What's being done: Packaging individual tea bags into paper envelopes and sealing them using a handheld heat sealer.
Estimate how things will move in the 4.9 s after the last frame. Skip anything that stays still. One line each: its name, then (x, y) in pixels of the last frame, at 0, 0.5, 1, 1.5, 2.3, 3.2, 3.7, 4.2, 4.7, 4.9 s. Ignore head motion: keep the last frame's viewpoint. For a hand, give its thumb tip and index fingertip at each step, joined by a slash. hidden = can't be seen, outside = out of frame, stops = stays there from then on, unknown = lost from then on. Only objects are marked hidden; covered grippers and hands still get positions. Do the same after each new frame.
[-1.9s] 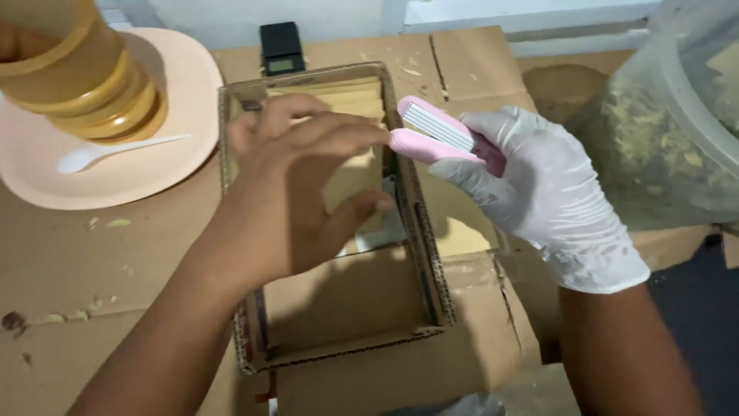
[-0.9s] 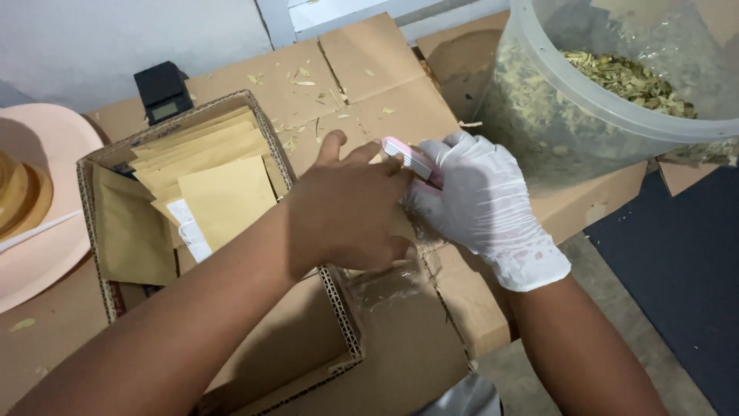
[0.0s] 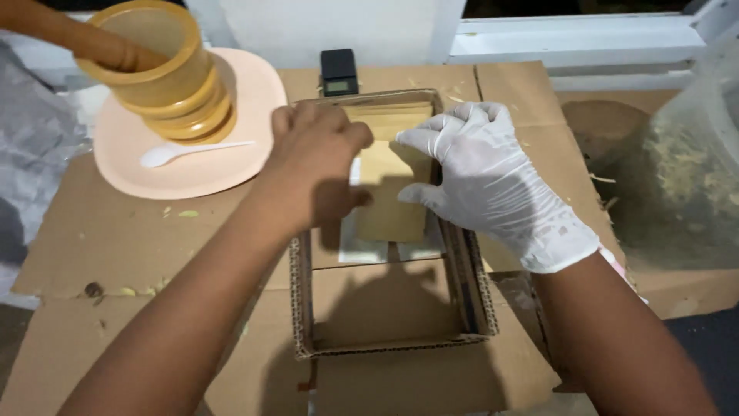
brown paper envelope: (390, 194) (391, 194) (392, 187) (364, 173) (315, 157) (316, 166) (313, 150) (314, 158) (314, 127) (314, 127)
left hand: (376, 202)/(365, 145) (374, 195)/(369, 140) (358, 158)/(369, 130) (322, 150)/(317, 114) (324, 191)/(311, 151) (294, 162)/(290, 151) (297, 160)/(297, 152) (320, 175)/(302, 160) (359, 209)/(367, 185) (360, 217)/(375, 204)
right hand: (402, 200)/(403, 143) (405, 183)/(396, 138) (396, 159)/(395, 118) (378, 162)/(379, 145) (325, 142)/(325, 107) (383, 202)/(328, 181) (376, 202)/(319, 198) (380, 207)/(326, 191) (415, 198)/(389, 178) (430, 200)/(411, 191)

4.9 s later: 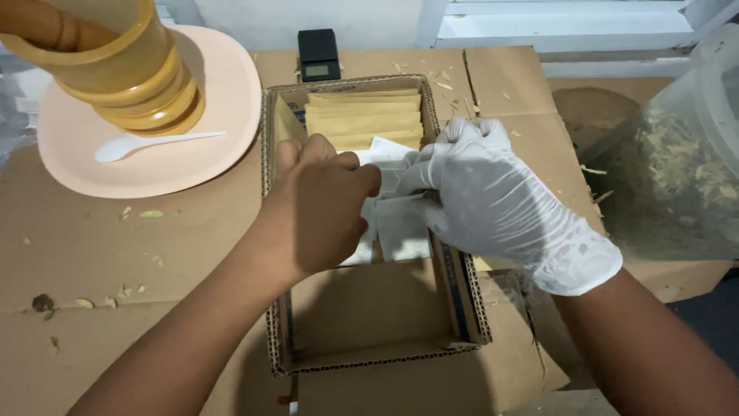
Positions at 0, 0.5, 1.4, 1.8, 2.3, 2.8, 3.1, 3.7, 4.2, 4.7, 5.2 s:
pink handheld heat sealer: (560, 215) (560, 215) (560, 215) (560, 215) (560, 215) (560, 215) (560, 215) (560, 215) (560, 215) (560, 215) (614, 220)
white tea bag: (403, 229) (403, 229) (403, 229) (403, 229) (403, 229) (403, 229) (397, 230) (387, 233) (379, 224) (375, 223) (383, 232)
white tea bag: (363, 237) (366, 238) (380, 216) (384, 213) (372, 221) (361, 228) (364, 227) (359, 219) hidden hidden hidden
left hand: (343, 218)/(359, 204) (336, 188)/(340, 201) (335, 193)/(353, 192) (369, 197)/(380, 175) (396, 204)/(399, 224) (309, 212)/(343, 214) (340, 196)/(351, 217) (314, 198)/(340, 183) (346, 183)/(352, 172) (341, 182)/(345, 180) (387, 210)/(388, 189)
right hand: (419, 199)/(397, 188) (416, 213)/(420, 219) (409, 200)/(396, 182) (409, 202)/(395, 185) (428, 191)/(401, 182) (408, 202)/(384, 166) (395, 207)/(406, 196) (406, 209)/(399, 207) (406, 213)/(410, 212) (391, 193)/(410, 197) (416, 207)/(409, 180)

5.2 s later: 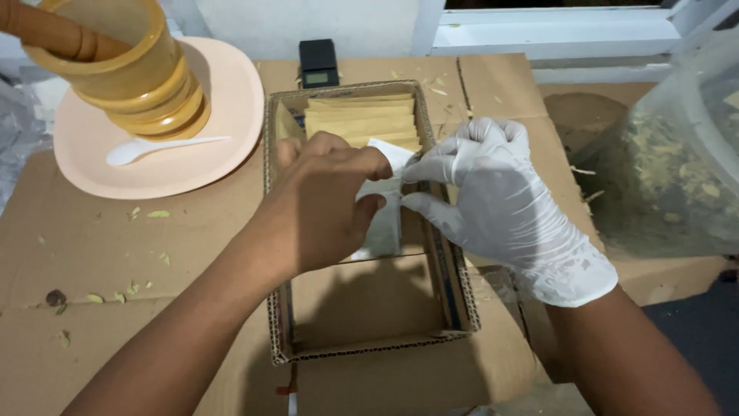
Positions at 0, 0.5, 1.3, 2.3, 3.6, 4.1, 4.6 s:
pink handheld heat sealer: (594, 205) (652, 211) (620, 217) (409, 185) (403, 164) stops
white tea bag: hidden hidden hidden (338, 224) (337, 207) (336, 212) (344, 211)
left hand: (382, 204)/(383, 185) (520, 216)/(533, 198) (520, 208)/(536, 189) (345, 203)/(309, 141) (321, 190)/(328, 169) (343, 209)/(329, 163) (354, 198)/(345, 197)
right hand: (409, 202)/(403, 176) (536, 229)/(544, 206) (544, 239)/(560, 203) (414, 194)/(399, 169) (418, 187)/(412, 137) (422, 192)/(405, 155) (416, 186)/(412, 151)

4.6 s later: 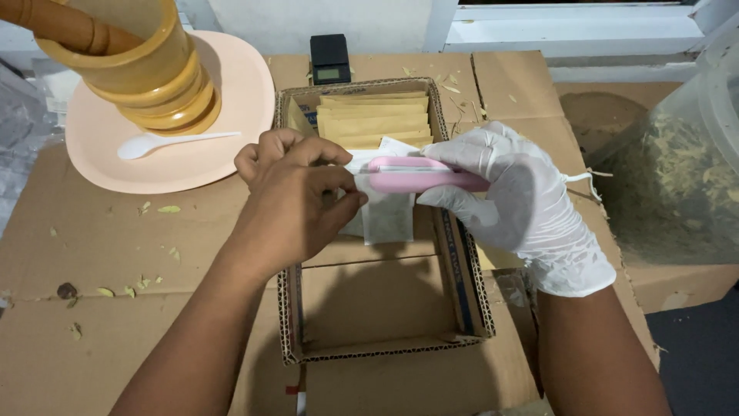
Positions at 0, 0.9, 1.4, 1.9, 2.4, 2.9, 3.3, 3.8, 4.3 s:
pink handheld heat sealer: (425, 176) (412, 183) (409, 184) (410, 184) (411, 182) (403, 182) stops
white tea bag: (357, 213) (351, 219) (350, 220) (348, 197) (349, 197) (355, 221) stops
left hand: (367, 200)/(358, 197) (364, 197)/(362, 192) (357, 197)/(361, 196) (382, 223)/(361, 169) (385, 216)/(375, 152) (363, 203)/(353, 131) (362, 205)/(355, 134) (365, 206)/(358, 142) (365, 208)/(362, 142)
right hand: (431, 189)/(428, 152) (425, 197)/(413, 153) (421, 197)/(403, 155) (425, 195)/(413, 160) (410, 201)/(417, 158) (403, 205)/(410, 154) (400, 207)/(403, 153) stops

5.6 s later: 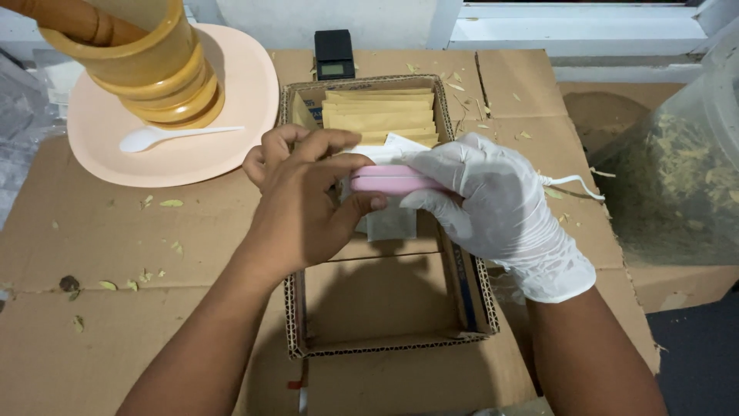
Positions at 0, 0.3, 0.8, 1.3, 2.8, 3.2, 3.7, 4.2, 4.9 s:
left hand: (390, 199)/(370, 173) (360, 190)/(367, 189) (363, 190)/(371, 178) (369, 192)/(372, 183) (370, 190)/(374, 176) stops
right hand: (404, 201)/(409, 157) (401, 193)/(392, 144) (414, 184)/(392, 153) (408, 189)/(401, 140) stops

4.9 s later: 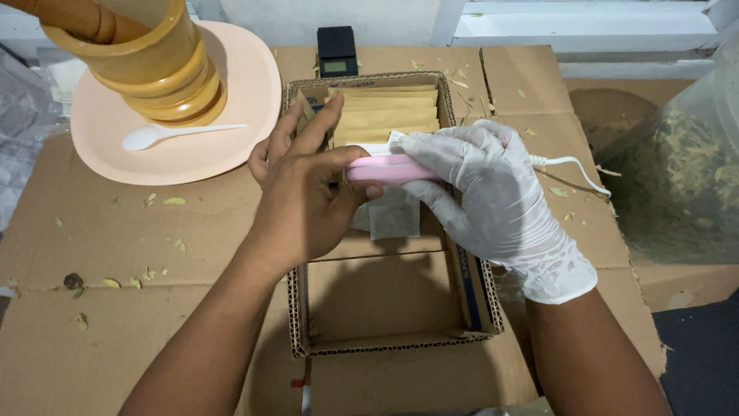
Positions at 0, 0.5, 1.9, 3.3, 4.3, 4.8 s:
pink handheld heat sealer: (404, 170) (403, 169) (405, 177) (394, 190) (415, 160) (441, 156)
white tea bag: (360, 217) (360, 217) (372, 204) (374, 216) (366, 207) (375, 203)
left hand: (375, 187)/(378, 171) (375, 186)/(377, 175) (375, 206)/(367, 155) (358, 215)/(349, 158) (341, 210)/(343, 164) (404, 188)/(409, 137)
right hand: (412, 184)/(403, 142) (411, 184)/(401, 138) (417, 185)/(410, 153) (406, 196)/(400, 164) (418, 187)/(429, 136) (445, 192)/(472, 176)

